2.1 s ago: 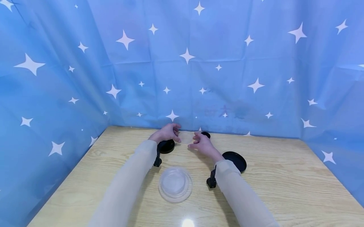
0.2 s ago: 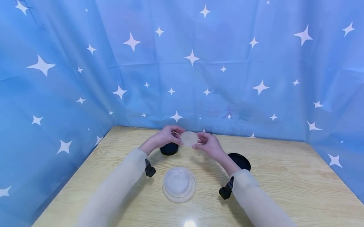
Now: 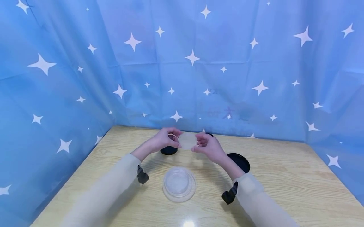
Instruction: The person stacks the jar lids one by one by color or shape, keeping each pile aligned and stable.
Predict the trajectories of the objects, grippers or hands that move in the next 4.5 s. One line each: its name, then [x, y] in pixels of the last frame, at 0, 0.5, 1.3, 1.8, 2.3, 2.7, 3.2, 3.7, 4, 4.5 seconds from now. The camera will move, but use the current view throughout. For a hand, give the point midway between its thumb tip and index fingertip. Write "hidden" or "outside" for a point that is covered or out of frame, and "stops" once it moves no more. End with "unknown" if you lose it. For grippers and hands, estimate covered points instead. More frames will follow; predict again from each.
small clear lid: [188, 141] [183, 157] [177, 177] [176, 178] stops
left hand: [186, 141] [180, 157] [175, 176] [174, 179] [175, 179] [175, 179] [174, 176] [174, 172] [175, 171] [185, 168]
right hand: [198, 143] [194, 157] [188, 177] [187, 179] [186, 179] [186, 179] [189, 175] [191, 172] [196, 171] [212, 165]

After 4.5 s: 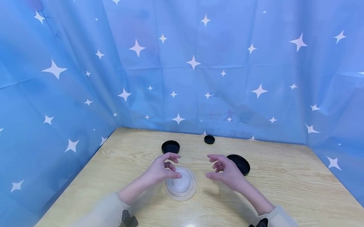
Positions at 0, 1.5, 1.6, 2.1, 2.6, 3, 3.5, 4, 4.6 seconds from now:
large black lid: [238, 165] [238, 165] [238, 165] [238, 165] [238, 165] [238, 166] [239, 170] [236, 171] [229, 181]
left hand: [186, 167] [235, 158] [235, 159] [233, 162] [234, 163] [234, 165] [235, 169] [232, 170] [225, 181]
right hand: [212, 165] [256, 158] [257, 159] [253, 161] [251, 164] [250, 166] [249, 170] [247, 171] [240, 182]

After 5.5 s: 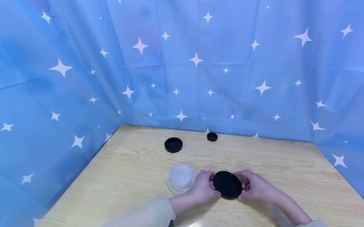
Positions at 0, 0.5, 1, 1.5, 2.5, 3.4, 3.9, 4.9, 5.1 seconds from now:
medium black lid: [173, 145] [173, 145] [173, 145] [173, 145] [173, 145] [174, 145] [175, 146] [177, 140] [180, 140]
left hand: [222, 186] [223, 180] [195, 153] [173, 143] [169, 142] [173, 146] [174, 146] [176, 141] [179, 142]
right hand: [239, 186] [242, 178] [229, 159] [197, 144] [186, 144] [186, 147] [186, 146] [189, 142] [192, 141]

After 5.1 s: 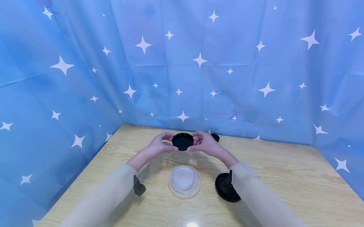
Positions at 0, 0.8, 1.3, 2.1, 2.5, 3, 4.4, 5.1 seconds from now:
medium black lid: [183, 142] [201, 155] [219, 169] [229, 180] [231, 182] [230, 184] [229, 187] [229, 187]
left hand: [181, 143] [198, 157] [215, 170] [226, 181] [229, 183] [230, 185] [222, 148] [220, 132]
right hand: [194, 142] [214, 157] [232, 172] [241, 183] [244, 186] [244, 188] [238, 150] [227, 138]

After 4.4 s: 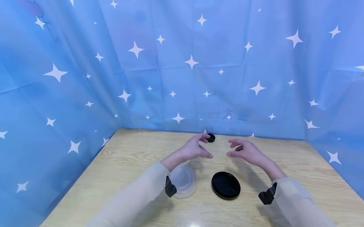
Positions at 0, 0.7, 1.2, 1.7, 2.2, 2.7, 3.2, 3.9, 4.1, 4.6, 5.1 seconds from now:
small black lid: [211, 137] [211, 137] [211, 137] [211, 137] [210, 140] [211, 145] [212, 145] [215, 148] [217, 147] [220, 148] [224, 157]
left hand: [216, 146] [215, 131] [209, 133] [209, 135] [211, 139] [213, 144] [214, 146] [217, 148] [218, 147] [220, 149] [224, 158]
right hand: [232, 148] [221, 137] [222, 137] [219, 138] [219, 139] [218, 143] [219, 146] [222, 149] [223, 147] [226, 149] [231, 158]

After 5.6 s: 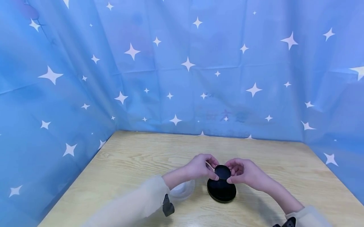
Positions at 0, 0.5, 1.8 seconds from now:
small black lid: [222, 172] [220, 182] [218, 186]
left hand: [223, 173] [221, 183] [219, 187]
right hand: [231, 173] [227, 183] [225, 187]

